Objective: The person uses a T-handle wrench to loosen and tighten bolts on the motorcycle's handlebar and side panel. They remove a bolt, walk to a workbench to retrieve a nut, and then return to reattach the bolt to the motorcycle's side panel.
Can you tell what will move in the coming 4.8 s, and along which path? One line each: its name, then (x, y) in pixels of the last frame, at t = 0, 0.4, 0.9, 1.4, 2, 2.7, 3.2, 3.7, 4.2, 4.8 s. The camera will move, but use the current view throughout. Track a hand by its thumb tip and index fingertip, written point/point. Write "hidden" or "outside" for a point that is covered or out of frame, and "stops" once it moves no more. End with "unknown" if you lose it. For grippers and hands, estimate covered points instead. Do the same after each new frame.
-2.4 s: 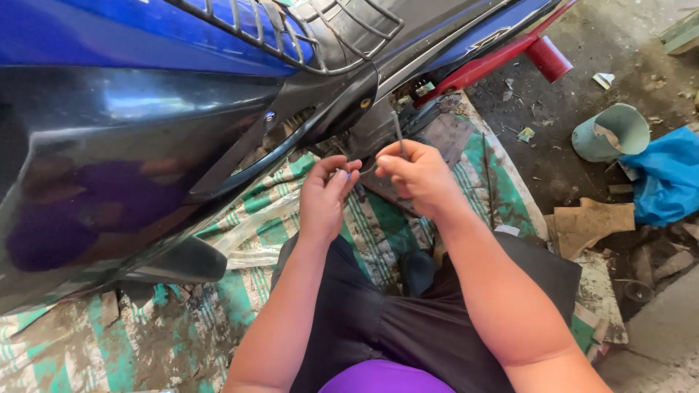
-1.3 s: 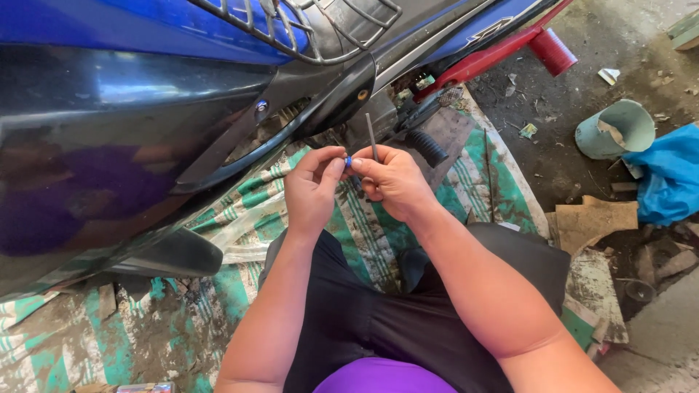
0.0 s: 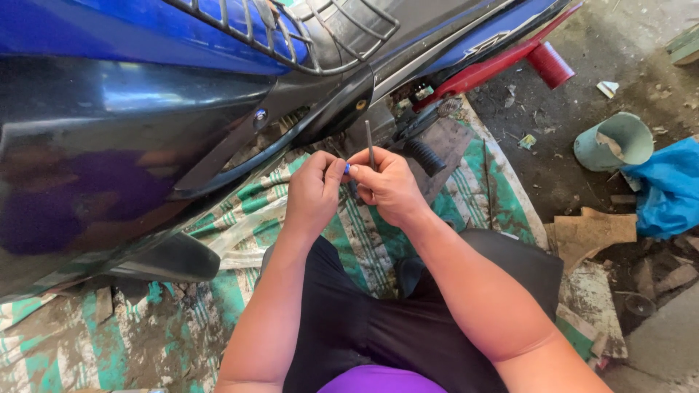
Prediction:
left hand: (340, 157)/(344, 170) (335, 162)/(337, 149) (332, 159)/(335, 143) (332, 159)/(336, 144) (328, 158)/(328, 142) (332, 162)/(335, 154) (338, 171)/(338, 159) (330, 165)/(331, 148) (331, 164)/(333, 152) (330, 171)/(329, 150)

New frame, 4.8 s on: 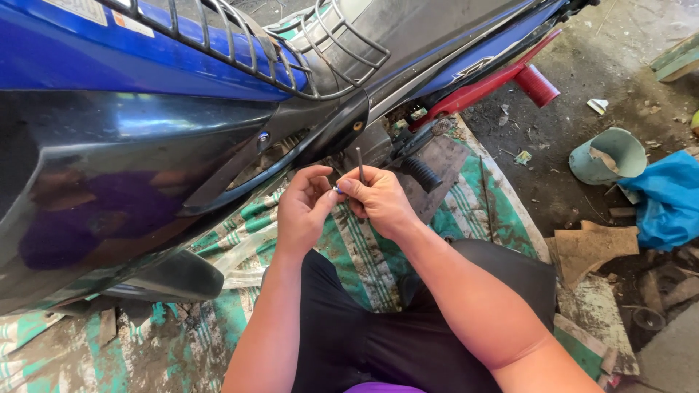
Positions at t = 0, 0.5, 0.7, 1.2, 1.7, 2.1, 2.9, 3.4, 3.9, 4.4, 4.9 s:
right hand: (338, 180)/(339, 186) (337, 181)/(336, 186) (338, 181)/(339, 185) (340, 178)/(339, 180) (341, 177)/(341, 180) (343, 174)/(342, 179) (341, 181)/(340, 179) (341, 183)/(339, 180) (340, 184)/(339, 180) (342, 183)/(341, 179) (348, 177)/(346, 173)

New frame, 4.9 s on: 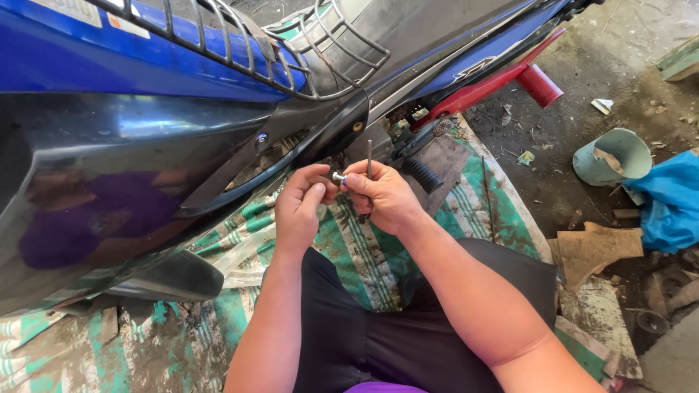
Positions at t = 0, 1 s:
left hand: (320, 185)/(326, 166) (332, 167)/(337, 186)

